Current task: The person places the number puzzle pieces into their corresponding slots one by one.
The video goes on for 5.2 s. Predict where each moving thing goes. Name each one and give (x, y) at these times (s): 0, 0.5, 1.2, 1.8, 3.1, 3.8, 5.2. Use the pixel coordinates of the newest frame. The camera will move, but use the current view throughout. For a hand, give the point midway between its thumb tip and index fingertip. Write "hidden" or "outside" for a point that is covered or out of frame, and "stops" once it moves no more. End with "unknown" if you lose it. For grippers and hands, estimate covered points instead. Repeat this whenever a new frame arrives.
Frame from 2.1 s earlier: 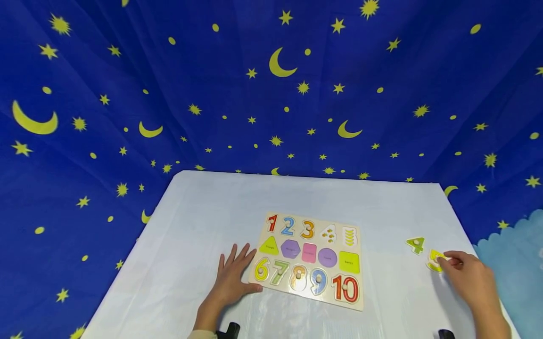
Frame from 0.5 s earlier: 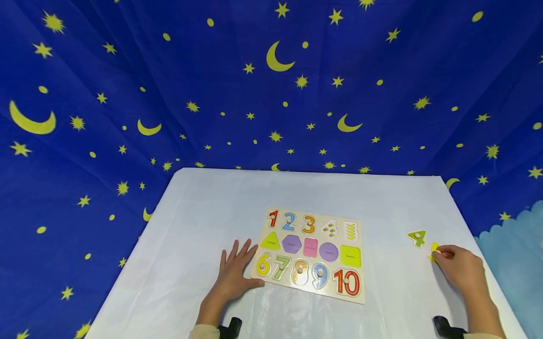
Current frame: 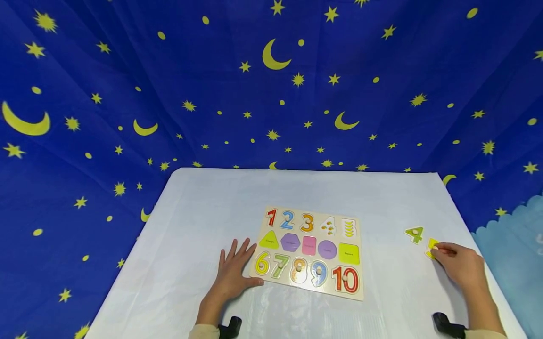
yellow number 5 puzzle piece: (433, 249) (432, 249) (419, 242) (405, 239) (372, 230) (359, 230) (347, 229)
right hand: (436, 250) (436, 251) (422, 244) (405, 239) (372, 230) (359, 229) (347, 228)

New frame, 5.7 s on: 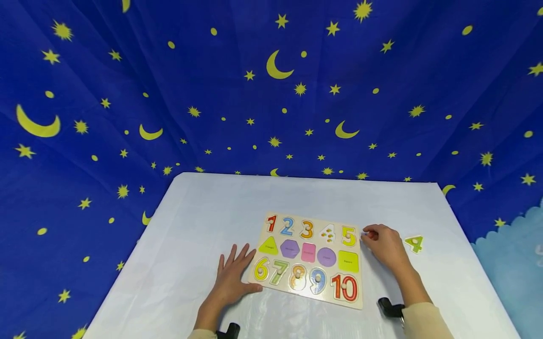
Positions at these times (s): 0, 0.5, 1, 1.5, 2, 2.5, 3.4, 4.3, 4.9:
green number 4 puzzle piece: (415, 244) (415, 244) (413, 243) (412, 242) (414, 242) (412, 241) (389, 238) (365, 235) (354, 232)
right hand: (362, 234) (380, 238) (398, 239) (412, 241) (417, 245) (416, 244) (391, 239) (366, 234) (356, 232)

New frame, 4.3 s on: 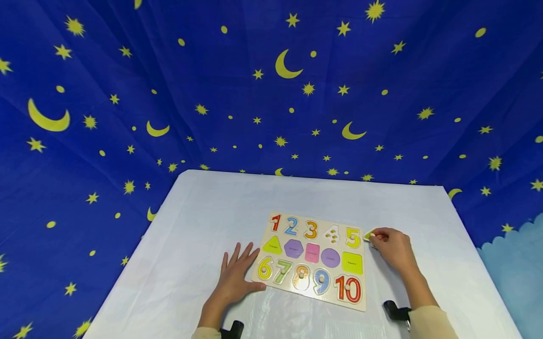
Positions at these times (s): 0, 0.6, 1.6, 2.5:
green number 4 puzzle piece: (371, 236) (359, 233) (335, 233) (330, 233)
right hand: (371, 236) (360, 234) (335, 233) (330, 235)

